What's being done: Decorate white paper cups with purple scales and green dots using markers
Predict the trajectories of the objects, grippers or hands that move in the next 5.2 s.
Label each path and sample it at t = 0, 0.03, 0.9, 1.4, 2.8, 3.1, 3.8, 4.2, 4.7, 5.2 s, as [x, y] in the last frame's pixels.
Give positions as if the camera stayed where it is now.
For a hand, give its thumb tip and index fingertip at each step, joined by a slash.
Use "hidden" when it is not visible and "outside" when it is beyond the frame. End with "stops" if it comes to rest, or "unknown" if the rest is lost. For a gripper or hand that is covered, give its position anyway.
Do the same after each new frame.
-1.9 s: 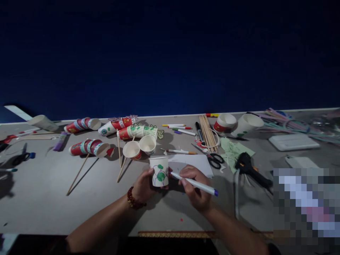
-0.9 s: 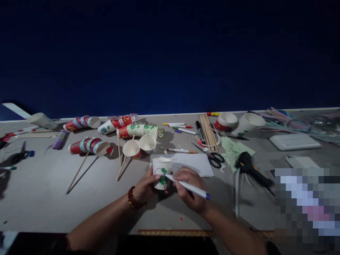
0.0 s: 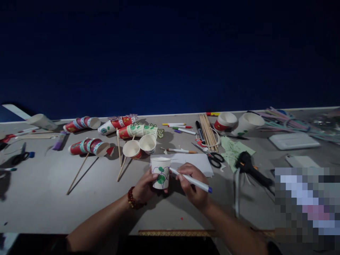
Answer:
left hand: [159, 174]/[166, 166] [158, 174]/[166, 166] [157, 172]/[166, 167] [160, 176]/[166, 163] [164, 182]/[165, 162] [164, 181]/[165, 161] [162, 178]/[165, 159] [157, 173]/[165, 168] [160, 176]/[165, 166] [161, 178]/[165, 165]
right hand: [181, 175]/[178, 175] [181, 175]/[178, 176] [182, 176]/[180, 179] [184, 179]/[182, 178] [180, 179]/[177, 179] [182, 176]/[179, 174] [183, 176]/[179, 177] [186, 176]/[183, 177] [181, 181]/[178, 181] [178, 181]/[175, 182]

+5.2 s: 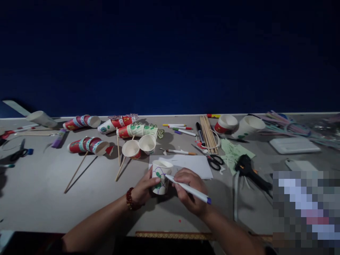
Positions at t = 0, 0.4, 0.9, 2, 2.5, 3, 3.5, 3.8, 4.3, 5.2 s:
white marker with purple end: [188, 188] [189, 186] [192, 182] [195, 185] [191, 188] [190, 186] [193, 183] [193, 182] [191, 182] [190, 189]
left hand: [160, 179]/[164, 166] [160, 179]/[164, 166] [158, 177]/[166, 170] [157, 175]/[165, 168] [160, 176]/[165, 166] [159, 176]/[165, 166] [159, 175]/[165, 166] [158, 173]/[166, 167] [156, 172]/[165, 166] [159, 177]/[163, 166]
right hand: [177, 183]/[174, 183] [178, 181]/[176, 179] [181, 177]/[178, 176] [183, 180]/[182, 180] [180, 183]/[177, 183] [179, 182]/[176, 181] [181, 177]/[179, 176] [183, 177]/[181, 176] [182, 177]/[179, 178] [180, 184]/[176, 185]

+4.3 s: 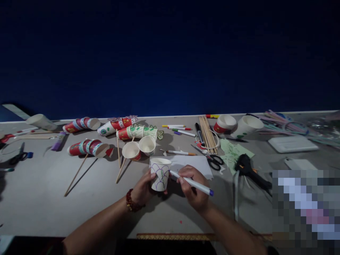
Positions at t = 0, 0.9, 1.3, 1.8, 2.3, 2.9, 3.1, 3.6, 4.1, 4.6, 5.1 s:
white marker with purple end: [191, 182] [190, 189] [189, 189] [188, 188] [190, 184] [190, 183] [190, 183] [194, 183] [192, 189] [188, 190] [190, 187]
left hand: [156, 173]/[165, 167] [159, 178]/[163, 167] [161, 180]/[164, 167] [161, 180]/[164, 166] [160, 179]/[165, 167] [159, 177]/[165, 170] [158, 176]/[165, 172] [154, 173]/[163, 171] [160, 181]/[165, 166] stops
right hand: [182, 177]/[179, 179] [179, 185]/[176, 185] [178, 185]/[175, 185] [177, 184]/[174, 184] [180, 179]/[177, 179] [181, 178]/[178, 178] [181, 179]/[178, 180] [183, 179]/[182, 180] [180, 184]/[178, 185] [178, 186]/[175, 187] [179, 182]/[176, 181]

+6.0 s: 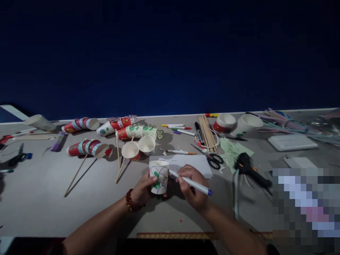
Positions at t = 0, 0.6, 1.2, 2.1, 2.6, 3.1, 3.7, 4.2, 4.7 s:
left hand: [158, 178]/[165, 167] [153, 173]/[164, 169] [159, 177]/[163, 165] [159, 177]/[164, 164] [160, 177]/[164, 165] [159, 176]/[163, 167] [156, 173]/[163, 161] [155, 173]/[164, 168] [152, 170]/[162, 168]
right hand: [181, 177]/[178, 179] [184, 180]/[182, 181] [180, 184]/[176, 184] [177, 183]/[174, 184] [176, 182]/[174, 183] [179, 180]/[176, 179] [181, 177]/[178, 177] [181, 177]/[178, 179] [183, 181]/[181, 182]

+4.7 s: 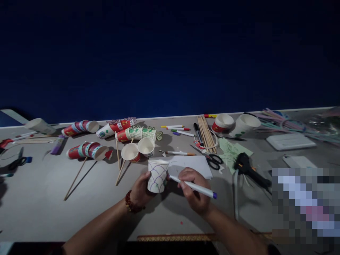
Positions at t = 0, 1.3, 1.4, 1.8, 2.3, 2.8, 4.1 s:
white marker with purple end: [193, 186] [195, 169] [195, 169] [194, 175] [191, 182] [190, 183] [193, 179]
left hand: [151, 171]/[162, 169] [161, 176]/[161, 157] [161, 176]/[162, 157] [162, 177]/[161, 156] [163, 181]/[162, 161] stops
right hand: [183, 181]/[180, 183] [187, 163]/[182, 161] [187, 164]/[182, 161] [184, 169]/[180, 169] [179, 177]/[177, 177] [177, 178]/[175, 177] [181, 174]/[179, 174]

